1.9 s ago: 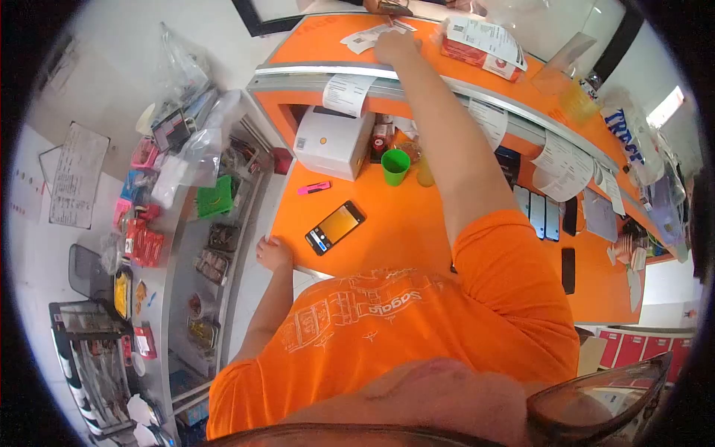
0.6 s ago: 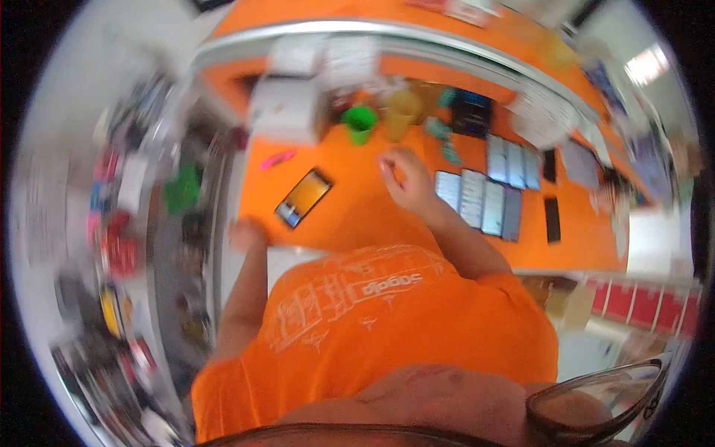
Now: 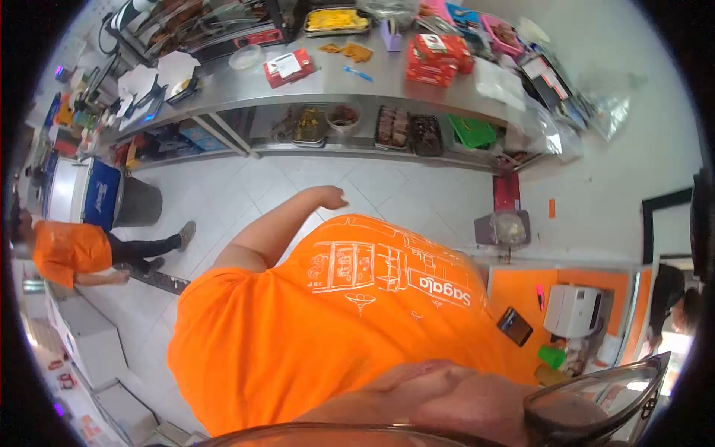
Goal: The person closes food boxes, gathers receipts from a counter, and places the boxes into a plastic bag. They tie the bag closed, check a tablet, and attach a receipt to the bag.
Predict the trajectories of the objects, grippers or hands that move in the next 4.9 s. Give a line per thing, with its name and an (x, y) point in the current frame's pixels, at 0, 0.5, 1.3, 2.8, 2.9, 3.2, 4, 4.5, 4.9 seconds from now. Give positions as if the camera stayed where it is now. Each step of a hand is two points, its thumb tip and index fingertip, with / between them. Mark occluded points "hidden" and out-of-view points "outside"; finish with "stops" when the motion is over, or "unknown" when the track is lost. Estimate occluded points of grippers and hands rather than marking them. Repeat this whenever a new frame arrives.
large clear plastic bag: (534, 125) (534, 125) (498, 129) (435, 155) (442, 163) (423, 164) (404, 153) (484, 161) (438, 169)
left hand: (347, 207)/(342, 195) (358, 151)/(354, 145) (487, 70)/(491, 72) (327, 79)/(338, 90) (323, 84)/(333, 96) (345, 90)/(349, 97) (334, 81)/(336, 83) (376, 50)/(385, 37) (388, 83)/(389, 81)
right hand: (439, 266)/(437, 264) (499, 157)/(498, 157) (525, 88)/(509, 87) (469, 127)/(462, 125) (465, 125)/(460, 124) (449, 107)/(455, 106) (425, 162)/(435, 158) (472, 104)/(476, 109) (467, 122)/(467, 129)

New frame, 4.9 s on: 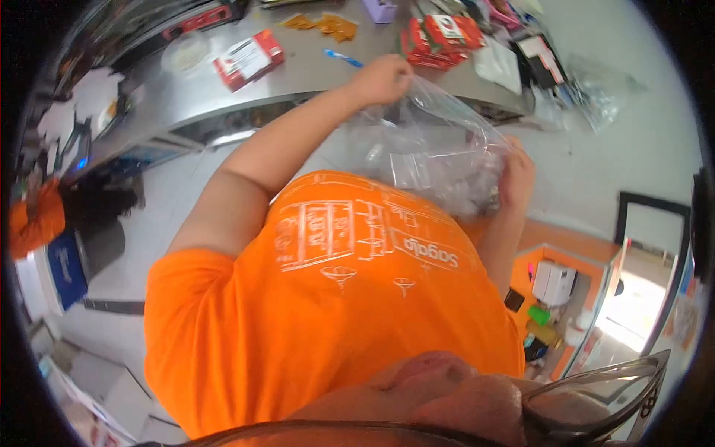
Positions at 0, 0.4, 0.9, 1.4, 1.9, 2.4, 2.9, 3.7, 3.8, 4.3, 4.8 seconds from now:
large clear plastic bag: (433, 151) (389, 140) (457, 101) (365, 124) (387, 76) (309, 86) (294, 56) (341, 34) (335, 45) (333, 39) (337, 34)
red food box: (452, 31) (452, 31) (452, 31) (452, 31) (452, 31) (452, 31) (452, 31) (421, 2) outside (343, 9) (347, 12)
blue pen: (344, 58) (344, 58) (344, 58) (344, 58) (344, 58) (344, 58) (341, 14) outside stops
left hand: (411, 84)/(411, 80) (429, 93)/(422, 85) (342, 73)/(346, 57) (296, 100)/(305, 99) (275, 39)/(286, 38) (240, 117)/(237, 119) (233, 83)/(235, 64) (321, 75)/(290, 41) (324, 77)/(295, 45) (304, 67)/(280, 41) (304, 61)/(307, 29)
right hand: (501, 150)/(497, 153) (428, 132)/(436, 125) (541, 140)/(548, 130) (433, 143)/(429, 136) (474, 100)/(462, 99) (372, 42)/(368, 43) (340, 27)/(348, 25) (432, 26)/outside (386, 11)/outside (336, 41)/(348, 11) (349, 55)/(353, 25)

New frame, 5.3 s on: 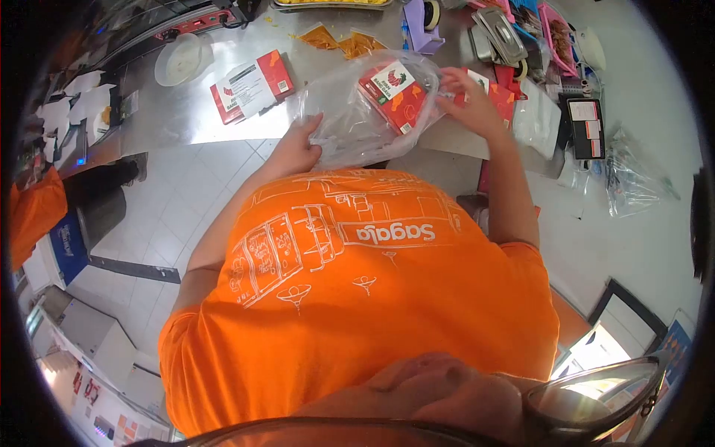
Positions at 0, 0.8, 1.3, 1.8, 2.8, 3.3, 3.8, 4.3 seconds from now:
large clear plastic bag: (363, 110) (356, 99) (348, 102) (356, 104) (341, 102) (373, 101) (373, 107) (369, 96)
red food box: (489, 101) (392, 88) (389, 96) (391, 105) (396, 101) stops
red food box: (474, 105) (474, 105) (474, 105) (474, 105) (375, 96) (351, 117) stops
red food box: (463, 106) (463, 106) (463, 106) (463, 106) (463, 106) (463, 106) (474, 97) (369, 98)
left hand: (316, 148)/(321, 115) (304, 127)/(287, 82) (306, 132)/(269, 95) (308, 128)/(284, 88) (321, 144)/(300, 94) (323, 141)/(315, 85) (316, 153)/(316, 95) (321, 137)/(311, 79)
right hand: (436, 105)/(442, 73) (370, 97)/(398, 54) (375, 108)/(398, 71) (382, 110)/(403, 82) (362, 111)/(410, 60) (394, 99)/(422, 67) (470, 101)/(486, 61) (349, 107)/(376, 65)

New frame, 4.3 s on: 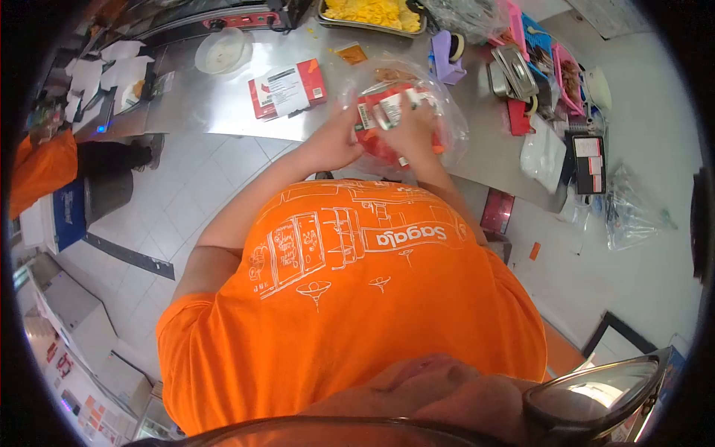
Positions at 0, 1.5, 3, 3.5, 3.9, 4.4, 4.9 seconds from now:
large clear plastic bag: (400, 114) (426, 124) (397, 102) stops
red food box: (397, 117) (449, 113) stops
red food box with receipt: (287, 89) (402, 127) (435, 127) stops
bunch of clear plastic gloves: hidden hidden (569, 100) (623, 149) (633, 167) (619, 159) (614, 161)
left hand: (355, 143)/(354, 88) (383, 159)/(386, 103) (594, 165)/(599, 143) (624, 149)/(613, 133) (635, 174)/(613, 161) (627, 152)/(610, 145) (617, 144)/(597, 143)
right hand: (380, 122)/(409, 87) (389, 143)/(421, 112) (572, 100)/(570, 97) (630, 166)/(626, 159) (643, 179)/(643, 171) (637, 172)/(634, 168) (627, 169)/(623, 169)

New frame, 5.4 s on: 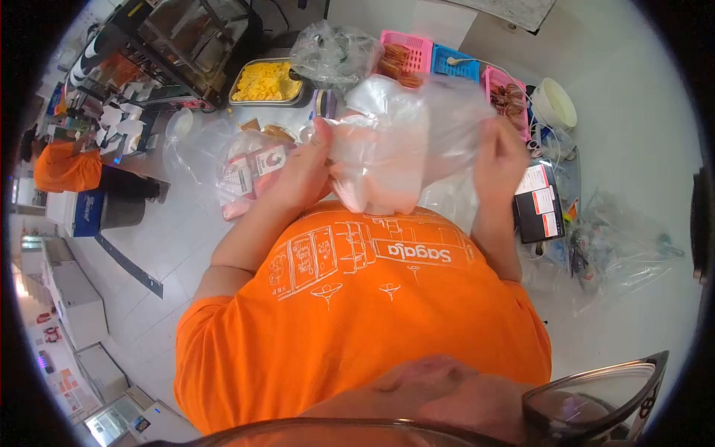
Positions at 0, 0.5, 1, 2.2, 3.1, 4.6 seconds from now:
bunch of clear plastic gloves: (382, 145) (395, 138) (396, 132) (402, 134) (410, 142) (475, 128)
left hand: (317, 111)/(363, 124) (336, 104)/(378, 114) (333, 100)/(373, 108) (338, 102)/(379, 109) (347, 109)/(381, 110) (184, 174)/(152, 153)
right hand: (485, 121)/(483, 125) (429, 145)/(427, 137) (448, 128)/(442, 144) (444, 138)/(440, 143) (465, 135)/(462, 138) (469, 131)/(474, 132)

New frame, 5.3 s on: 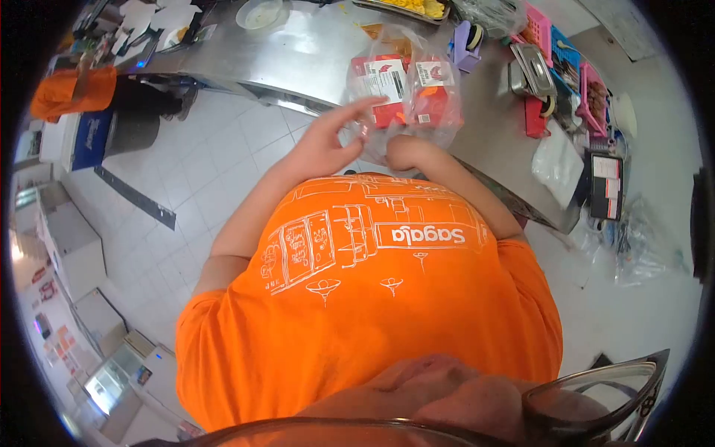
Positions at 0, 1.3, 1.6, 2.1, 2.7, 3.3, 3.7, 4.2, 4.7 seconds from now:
large clear plastic bag: (402, 95) (445, 99) (438, 82) (469, 117) (451, 114) (551, 119) (510, 106) (483, 123) (489, 128)
red food box: (432, 92) (461, 96) (459, 94) (463, 128) (466, 143) (478, 136) (486, 132) stops
red food box with receipt: (383, 87) (412, 104) (410, 98) (401, 113) (404, 126) (561, 112) (501, 59) (447, 99) (454, 102)
left hand: (361, 142)/(384, 100) (381, 77)/(402, 52) outside (474, 106)/(492, 106) (465, 116)/(471, 113) (609, 91)/(606, 84) (539, 105)/(552, 102) (507, 123)/(501, 114) (507, 129)/(510, 116)
right hand: (392, 164)/(395, 159) (547, 85)/(529, 68) (476, 43)/(475, 28) (597, 87)/(617, 93) (529, 61)/(520, 52) (523, 89)/(496, 68) (560, 177)/(552, 186) (560, 95)/(558, 93) (561, 95)/(559, 91)

